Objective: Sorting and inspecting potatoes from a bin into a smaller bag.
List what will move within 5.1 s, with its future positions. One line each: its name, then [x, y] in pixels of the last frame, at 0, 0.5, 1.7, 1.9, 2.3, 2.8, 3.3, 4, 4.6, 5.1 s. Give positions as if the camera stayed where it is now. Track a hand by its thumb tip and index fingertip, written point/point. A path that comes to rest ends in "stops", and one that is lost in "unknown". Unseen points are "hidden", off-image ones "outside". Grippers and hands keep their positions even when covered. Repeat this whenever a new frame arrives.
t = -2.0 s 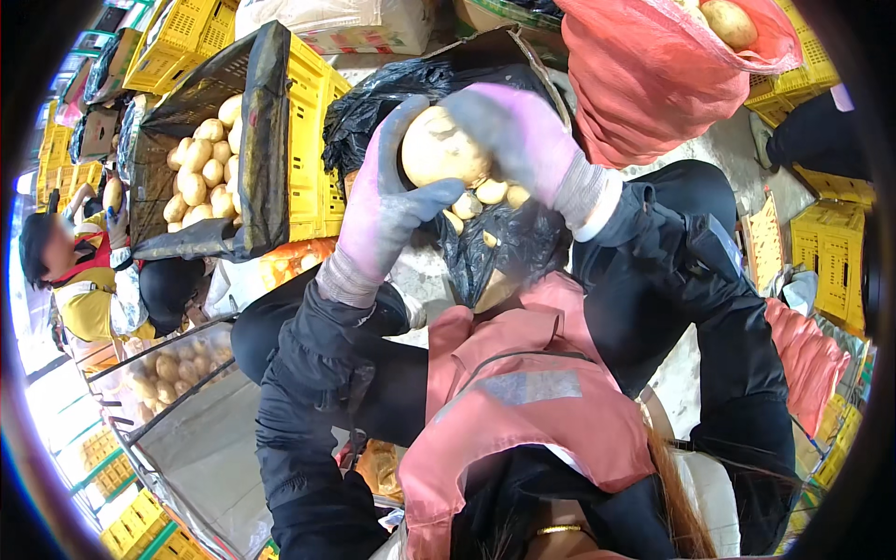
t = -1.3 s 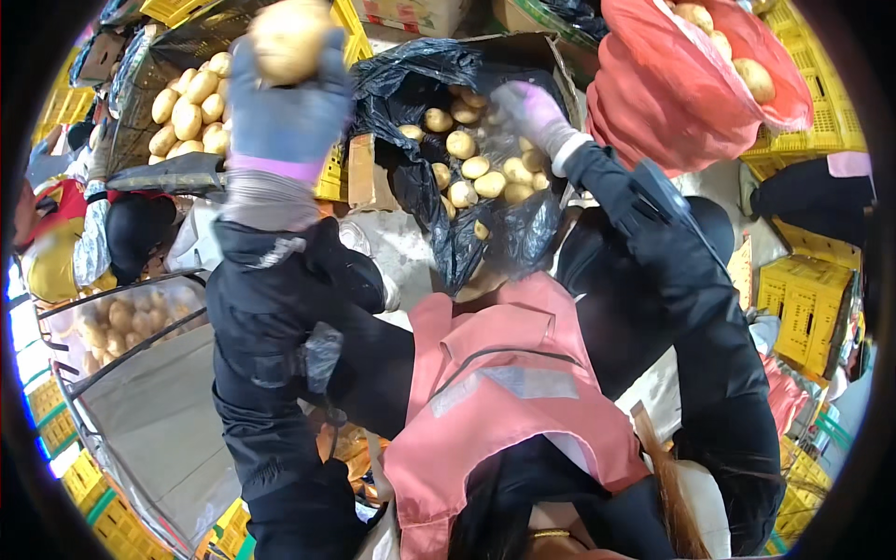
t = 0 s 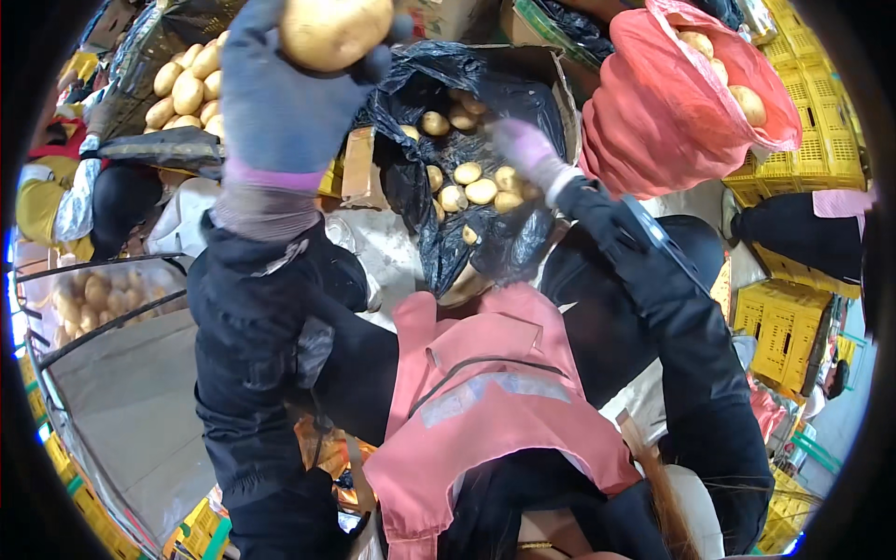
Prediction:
oval yellow potato: [336, 25] [282, 27] [482, 152] [493, 160] [496, 136] hidden hidden hidden hidden hidden
round yellow potato: hidden hidden [539, 109] [541, 102] [544, 110] [216, 59] hidden hidden hidden hidden
pale round potato: hidden hidden hidden hidden hidden hidden hidden [535, 113] [523, 82] [225, 29]
left hand: [332, 2]/outside outside [528, 136]/[510, 79] [534, 130]/[510, 67] [544, 145]/[521, 73] [194, 55]/[231, 30] [286, 16]/[316, 9] [517, 154]/[495, 78] [505, 140]/[480, 57] [243, 21]/[297, 4]
right hand: [494, 138]/[488, 133] [443, 134]/[438, 117] [565, 95]/[534, 77] [588, 89]/[548, 68] [575, 78]/[549, 80] [482, 155]/[477, 153] [466, 121]/[468, 118] [554, 98]/[507, 90] [528, 121]/[523, 67] [468, 171]/[464, 159]

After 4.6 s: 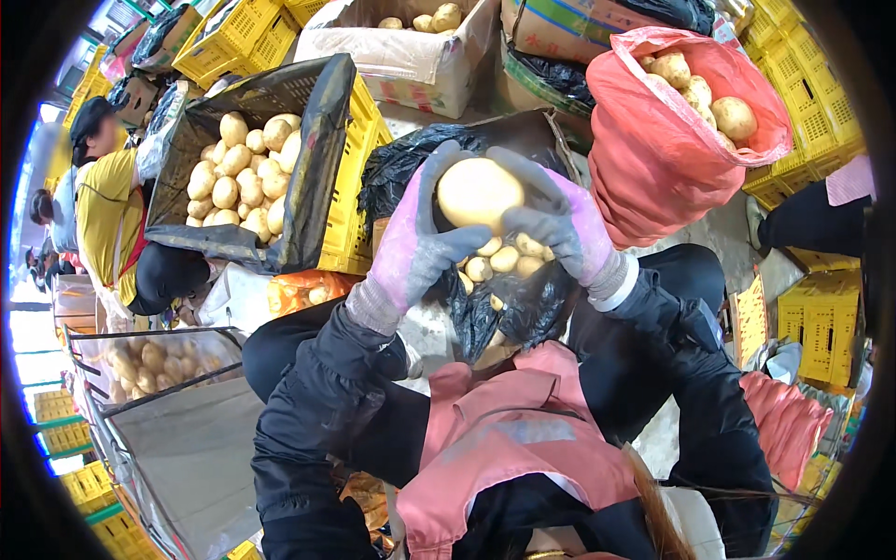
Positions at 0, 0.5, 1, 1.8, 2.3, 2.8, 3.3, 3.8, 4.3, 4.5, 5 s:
pale round potato: [480, 196] [242, 161] hidden hidden hidden hidden hidden hidden hidden hidden hidden
speckled yellow potato: hidden hidden hidden hidden hidden hidden [482, 192] [498, 218] [500, 188] [492, 186] [460, 238]
oval yellow potato: hidden hidden hidden hidden hidden hidden [520, 251] [539, 271] [554, 220] [547, 250] [553, 216]
left hand: [488, 237]/[459, 158] [254, 157]/[297, 129] [288, 156]/[317, 137] [269, 184]/[285, 134] [258, 164]/[293, 126] [343, 139]/[369, 121] [496, 216]/[455, 152] [473, 162]/[482, 153] [490, 173]/[489, 155] [507, 225]/[486, 148] [470, 201]/[489, 189]
right hand: [505, 216]/[498, 159] [488, 243]/[484, 231] [437, 212]/[435, 204] [459, 260]/[478, 230] [495, 250]/[500, 239] [473, 244]/[480, 212] [486, 221]/[477, 180] [513, 264]/[504, 172] [525, 231]/[528, 150] [520, 225]/[520, 154] [557, 155]/[527, 144]

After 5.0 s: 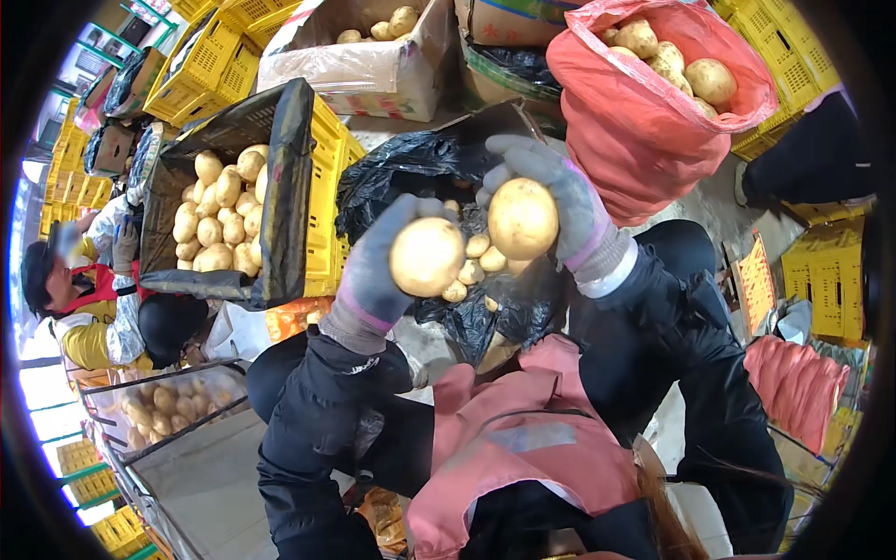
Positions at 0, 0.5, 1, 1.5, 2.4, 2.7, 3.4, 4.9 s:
speckled yellow potato: [427, 256] [425, 253] [247, 183] hidden hidden hidden hidden hidden
oval yellow potato: [522, 218] [437, 187] [278, 204] hidden hidden hidden hidden hidden
left hand: [431, 218]/[452, 200] [460, 227]/[407, 152] [236, 202]/[259, 179] [236, 205]/[255, 171] [220, 215]/[247, 179] [270, 183]/[301, 159] [350, 164]/[361, 140] [415, 189]/[442, 193]
right hand: [517, 154]/[486, 146] [467, 185]/[440, 152] [496, 160]/[480, 151] [461, 251]/[447, 230] [523, 273]/[528, 270] [508, 255]/[511, 248] [496, 288]/[482, 278] [468, 266]/[448, 194]

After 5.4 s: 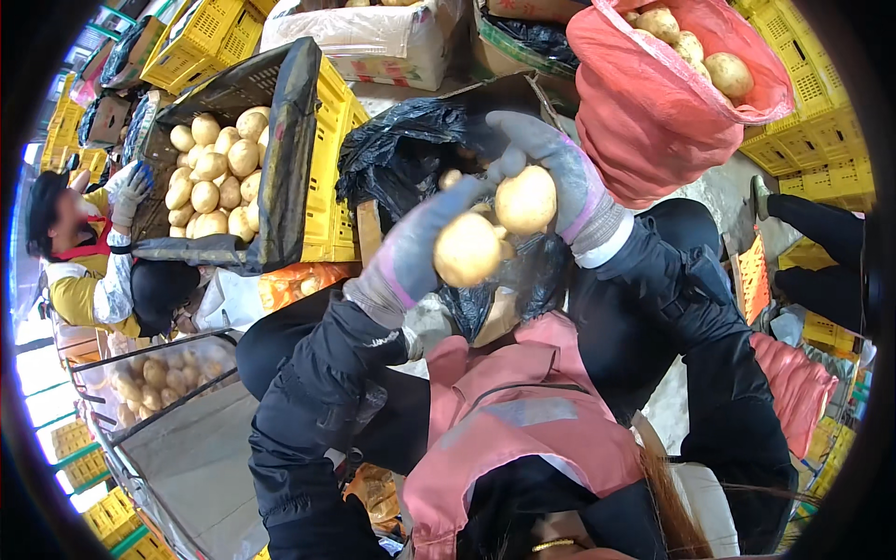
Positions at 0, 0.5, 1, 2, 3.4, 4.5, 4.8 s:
round yellow potato: [525, 200] [465, 175] [212, 185] hidden hidden hidden hidden
long yellow potato: hidden hidden hidden hidden [431, 231] [449, 275] [444, 260]
large oblong potato: hidden hidden hidden hidden [533, 201] [476, 183] [484, 178]
left hand: [465, 186]/[494, 190] [480, 194]/[457, 146] [215, 166]/[234, 142] [315, 139]/[341, 120] [433, 167]/[447, 172] [485, 228]/[450, 152] [474, 206]/[456, 147]
right hand: [516, 130]/[486, 127] [492, 143]/[470, 147] [503, 164]/[498, 164] [518, 229]/[495, 216] [546, 147]/[504, 168] [529, 159]/[498, 152] [511, 174]/[490, 149]

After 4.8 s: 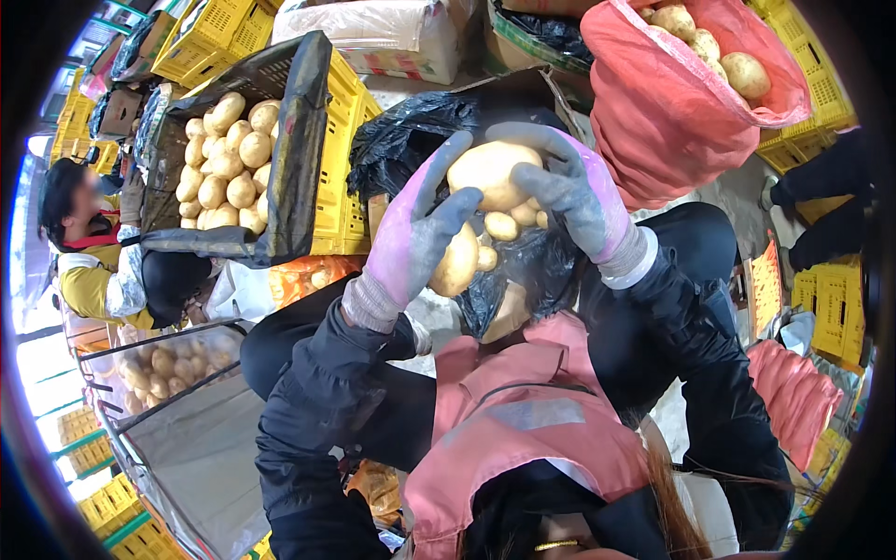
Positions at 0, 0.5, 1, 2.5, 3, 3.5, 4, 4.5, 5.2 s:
long yellow potato: [452, 258] [237, 146] hidden hidden hidden hidden hidden hidden hidden
large oblong potato: [494, 175] [254, 170] hidden hidden hidden hidden hidden hidden hidden
long tapered potato: hidden hidden hidden [338, 194] [343, 206] [409, 211] [454, 261] [455, 251] hidden
large oval potato: hidden hidden hidden hidden hidden [481, 162] [490, 173] [488, 149] [234, 169]
left hand: [483, 203]/[466, 143] [217, 157]/[243, 138] [273, 143]/[295, 124] [299, 137]/[336, 130] [275, 139]/[311, 104] [380, 130]/[405, 109] [493, 195]/[466, 130] [477, 167]/[475, 126] [219, 175]/[259, 142]
right hand: [522, 172]/[501, 145] [549, 147]/[537, 132] [505, 237]/[489, 207] [498, 197]/[494, 172] [489, 208]/[484, 188] [488, 169]/[465, 152] [539, 173]/[497, 131] [530, 187]/[505, 104] [514, 168]/[507, 168]

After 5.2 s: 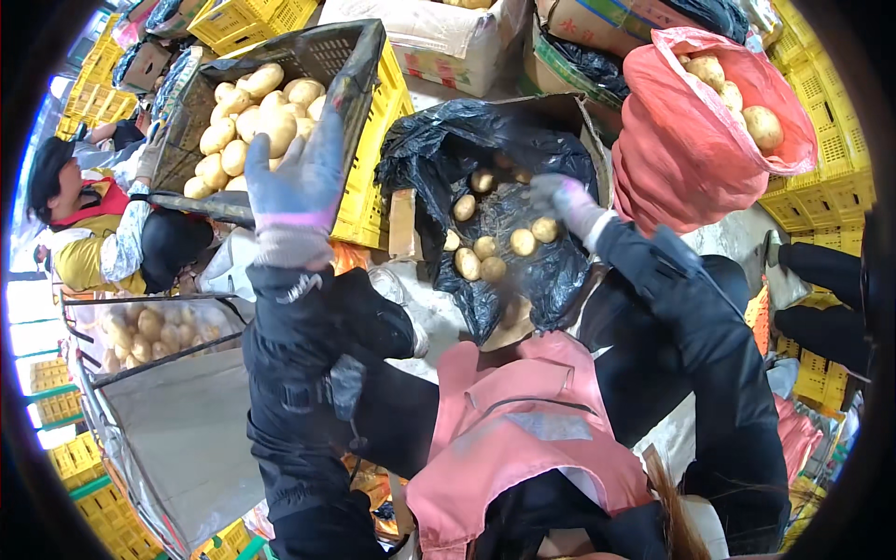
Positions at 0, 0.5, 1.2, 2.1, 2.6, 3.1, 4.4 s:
round speckled potato: hidden hidden [467, 182] [429, 188] [455, 244] [496, 246] hidden
large round potato: hidden hidden hidden hidden [507, 168] [532, 179] [245, 175]
left hand: [260, 133]/[306, 111] [326, 115]/[355, 100] [445, 154]/[444, 114] [421, 123]/[437, 141] [477, 183]/[475, 153] [539, 223]/[511, 151] [266, 170]/[259, 138]
right hand: [537, 185]/[530, 184] [515, 188]/[515, 180] [482, 199]/[474, 164] [508, 212]/[514, 206] [518, 150]/[496, 139] [546, 157]/[543, 135] [530, 202]/[529, 197]

